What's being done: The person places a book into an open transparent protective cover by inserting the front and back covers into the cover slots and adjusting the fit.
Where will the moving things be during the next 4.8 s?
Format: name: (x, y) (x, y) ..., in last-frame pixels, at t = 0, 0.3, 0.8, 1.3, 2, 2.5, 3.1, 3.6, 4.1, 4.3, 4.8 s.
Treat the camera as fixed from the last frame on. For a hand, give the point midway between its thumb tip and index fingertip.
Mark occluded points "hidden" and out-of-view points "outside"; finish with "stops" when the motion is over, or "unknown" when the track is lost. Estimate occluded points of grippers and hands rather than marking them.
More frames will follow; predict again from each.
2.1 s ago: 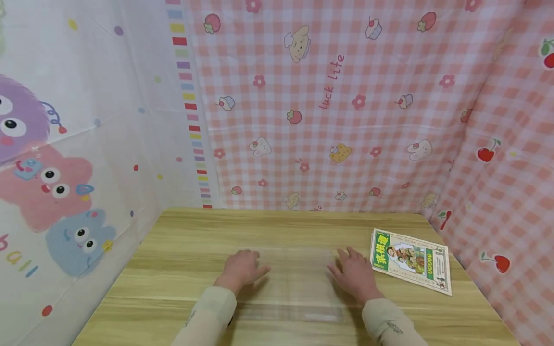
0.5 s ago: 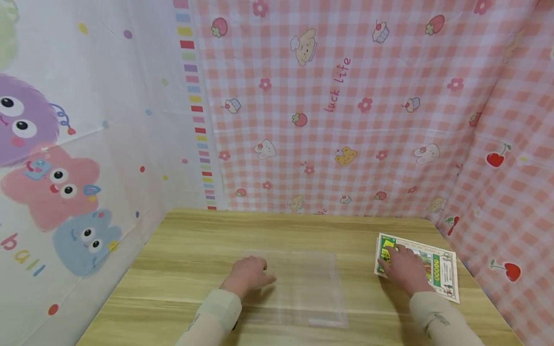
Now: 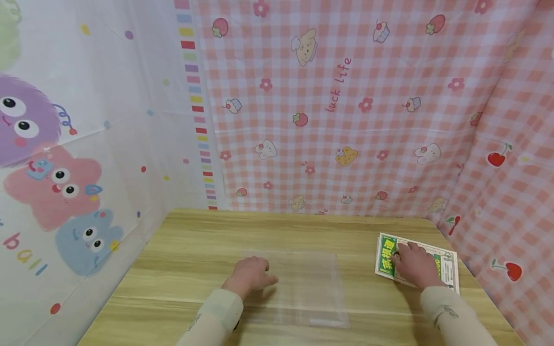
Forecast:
green and cream illustrated paperback book: (417, 266) (417, 265) (415, 265) (413, 268) (408, 278) (406, 280) (404, 280) (384, 268) (365, 256) (346, 258) (323, 274)
right hand: (388, 248) (392, 242) (395, 244) (396, 253) (399, 259) (403, 265) (406, 268) unknown

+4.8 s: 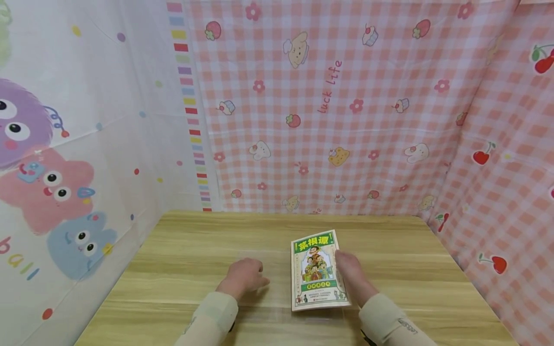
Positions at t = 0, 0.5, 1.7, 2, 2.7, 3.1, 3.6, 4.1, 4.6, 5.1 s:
green and cream illustrated paperback book: (318, 272) (310, 278) (308, 283) stops
right hand: (333, 249) (325, 254) (324, 263) (323, 263) (324, 259) (321, 259) (314, 246) (303, 245) (293, 246) (286, 254)

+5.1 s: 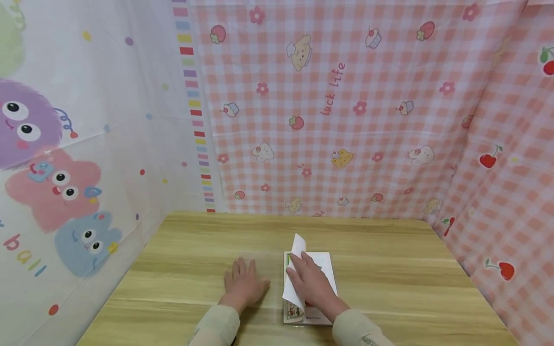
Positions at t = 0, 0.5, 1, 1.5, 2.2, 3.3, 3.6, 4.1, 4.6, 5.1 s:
right hand: (288, 256) (284, 261) (280, 266) (275, 273) (273, 278) (267, 282) (273, 277) stops

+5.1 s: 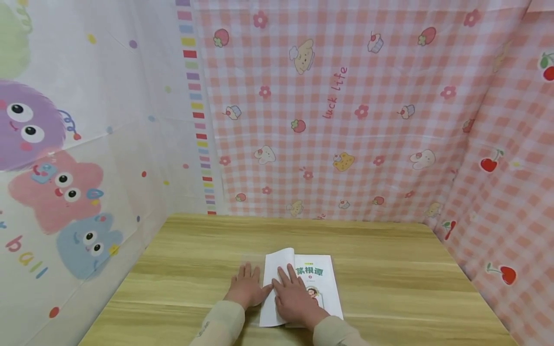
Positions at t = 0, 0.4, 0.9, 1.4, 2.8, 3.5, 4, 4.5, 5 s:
green and cream illustrated paperback book: (300, 288) (301, 289) (298, 290) (297, 290) (293, 290) stops

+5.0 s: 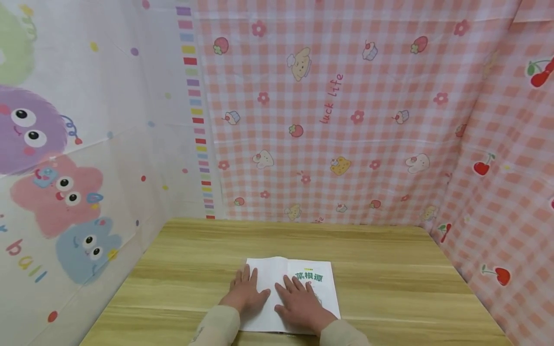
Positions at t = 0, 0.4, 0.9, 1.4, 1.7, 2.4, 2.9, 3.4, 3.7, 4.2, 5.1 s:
right hand: (274, 290) (275, 289) (277, 291) (277, 291) (278, 291) (314, 282) (318, 280) (326, 269) (328, 270) (331, 265) (326, 263)

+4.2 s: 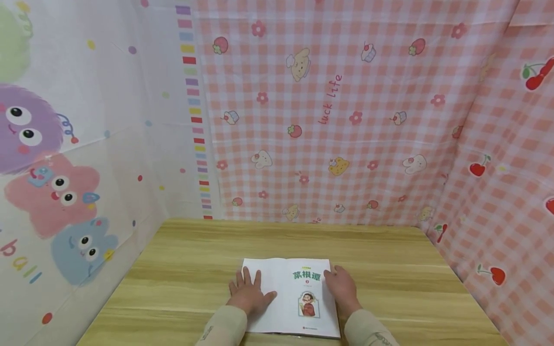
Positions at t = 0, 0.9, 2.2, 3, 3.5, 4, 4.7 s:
green and cream illustrated paperback book: (287, 296) (287, 293) (285, 289) (279, 291) (277, 290) (273, 288) (272, 286)
left hand: (266, 277) (265, 274) (269, 278) (274, 268) (276, 260) (275, 257) (268, 258)
right hand: (329, 265) (324, 263) (302, 245) (298, 249) (290, 248) (284, 253) (288, 253)

